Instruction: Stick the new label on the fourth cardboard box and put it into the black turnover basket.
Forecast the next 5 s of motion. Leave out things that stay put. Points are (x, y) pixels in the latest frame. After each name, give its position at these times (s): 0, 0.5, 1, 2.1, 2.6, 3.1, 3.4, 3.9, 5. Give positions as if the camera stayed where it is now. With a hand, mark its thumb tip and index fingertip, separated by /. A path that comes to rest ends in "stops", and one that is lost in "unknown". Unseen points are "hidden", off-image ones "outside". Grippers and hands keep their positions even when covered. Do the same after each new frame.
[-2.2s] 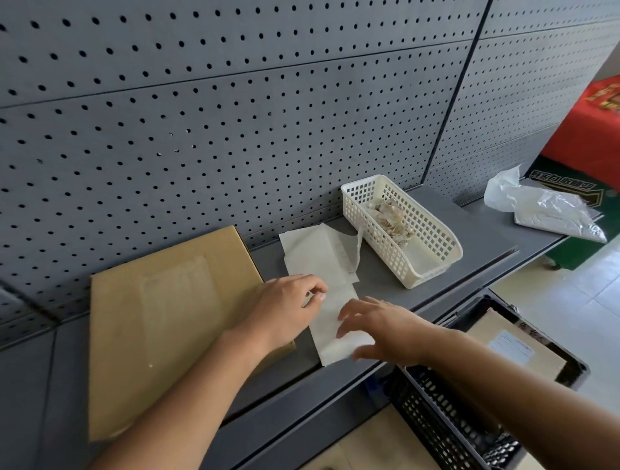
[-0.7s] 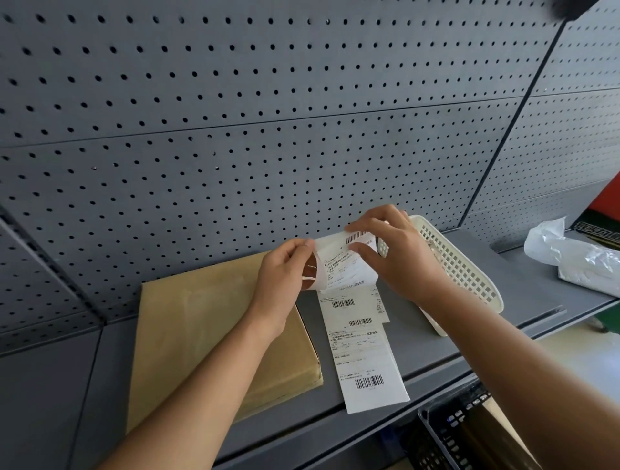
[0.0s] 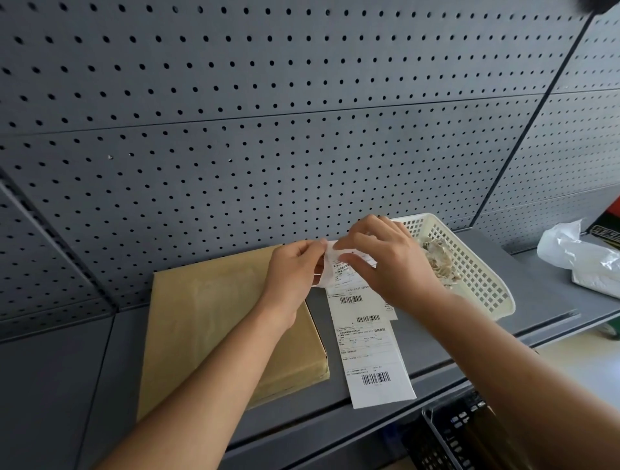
white barcode shipping label: (349, 266) (347, 268) (345, 264) (355, 248) (367, 242) (368, 239) (372, 233) (383, 205) (253, 235)
white label backing paper strip: (327, 269) (324, 272) (320, 273) (319, 255) (330, 243) (327, 246) (329, 247) (348, 281) (350, 320)
left hand: (323, 240)/(333, 254) (327, 243)/(331, 261) (318, 245)/(321, 264) (308, 256)/(311, 258) (332, 255)/(329, 214) (335, 241)/(338, 213) (328, 248)/(328, 246) (315, 281)/(321, 279) (231, 225)/(238, 227)
right hand: (343, 254)/(340, 246) (344, 256)/(339, 248) (347, 251)/(346, 250) (378, 212)/(366, 195) (374, 207)/(363, 190) (372, 206)/(363, 188) (384, 196)/(374, 178) (414, 162)/(404, 142) (285, 186)/(287, 152)

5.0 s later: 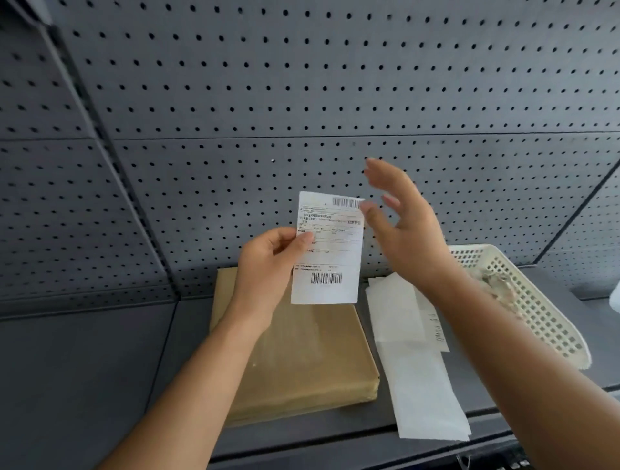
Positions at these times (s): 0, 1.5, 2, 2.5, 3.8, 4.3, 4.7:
brown cardboard box: (295, 341) (295, 341) (295, 341) (295, 341) (295, 341) (295, 341) (276, 342)
white barcode shipping label: (328, 248) (279, 323) stops
left hand: (303, 235)/(308, 238) (257, 313)/(242, 298) (260, 309)/(259, 273) (254, 308)/(249, 278) (265, 385)/(267, 336) (213, 376)/(189, 336) (236, 359)/(231, 344)
right hand: (361, 204)/(364, 173) (305, 305)/(305, 292) (302, 300)/(303, 290) (284, 309)/(286, 283) (279, 384)/(275, 342) (334, 357)/(347, 319) (334, 337)/(335, 330)

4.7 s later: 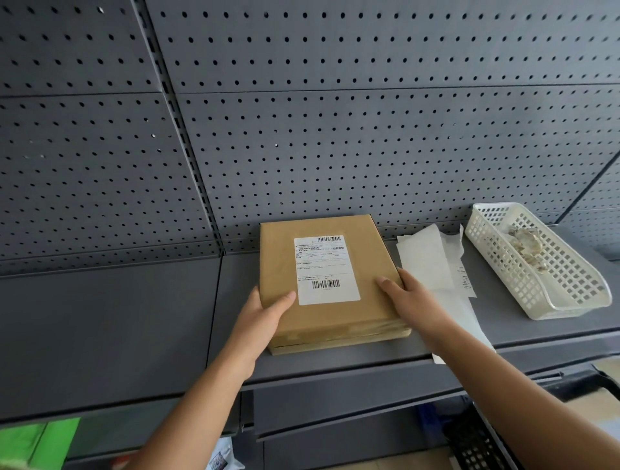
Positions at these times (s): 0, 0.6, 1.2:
brown cardboard box: (327, 281) (421, 261) outside
white barcode shipping label: (325, 269) (421, 252) outside
left hand: (295, 293)/(287, 283) (391, 286)/(366, 250) outside
right hand: (379, 278)/(377, 274) (497, 281)/(500, 270) outside

